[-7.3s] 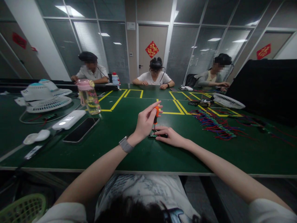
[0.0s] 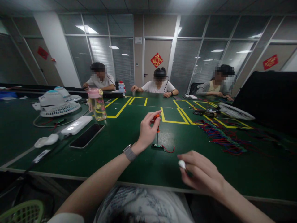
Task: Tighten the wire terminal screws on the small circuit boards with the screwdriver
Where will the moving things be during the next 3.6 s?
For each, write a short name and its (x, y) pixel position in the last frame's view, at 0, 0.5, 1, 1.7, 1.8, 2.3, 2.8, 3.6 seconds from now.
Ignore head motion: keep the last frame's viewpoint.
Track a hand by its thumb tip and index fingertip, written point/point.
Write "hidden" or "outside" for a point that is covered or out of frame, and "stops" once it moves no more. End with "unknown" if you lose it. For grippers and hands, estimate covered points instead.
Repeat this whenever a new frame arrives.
white wireless earbud: hidden (174, 152) (175, 147) (181, 146) (184, 146) hidden hidden (184, 150)
left hand: (160, 119)/(162, 112) (160, 119)/(163, 112) (161, 119)/(165, 113) (161, 119)/(165, 112) (161, 119)/(165, 112) (161, 119)/(166, 113) stops

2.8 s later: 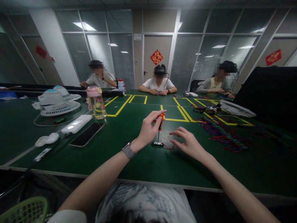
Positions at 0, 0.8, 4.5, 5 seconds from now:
right hand: (171, 141)/(169, 136) (183, 147)/(180, 147) unknown

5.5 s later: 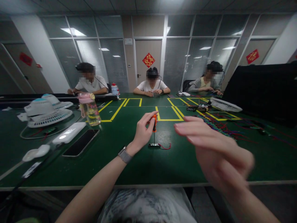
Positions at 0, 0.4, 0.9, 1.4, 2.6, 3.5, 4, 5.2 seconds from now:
left hand: (155, 119)/(159, 113) (155, 119)/(160, 114) (157, 119)/(160, 113) (156, 120)/(159, 113) (99, 137)/(92, 128) (77, 160)/(74, 145) (76, 158)/(63, 139) (163, 125)/(164, 119)
right hand: (188, 143)/(173, 134) (156, 148)/(154, 145) (156, 147)/(154, 146) (155, 145)/(153, 140) (152, 137)/(151, 141) (152, 136)/(152, 141) (152, 137)/(152, 142) (155, 150)/(150, 139)

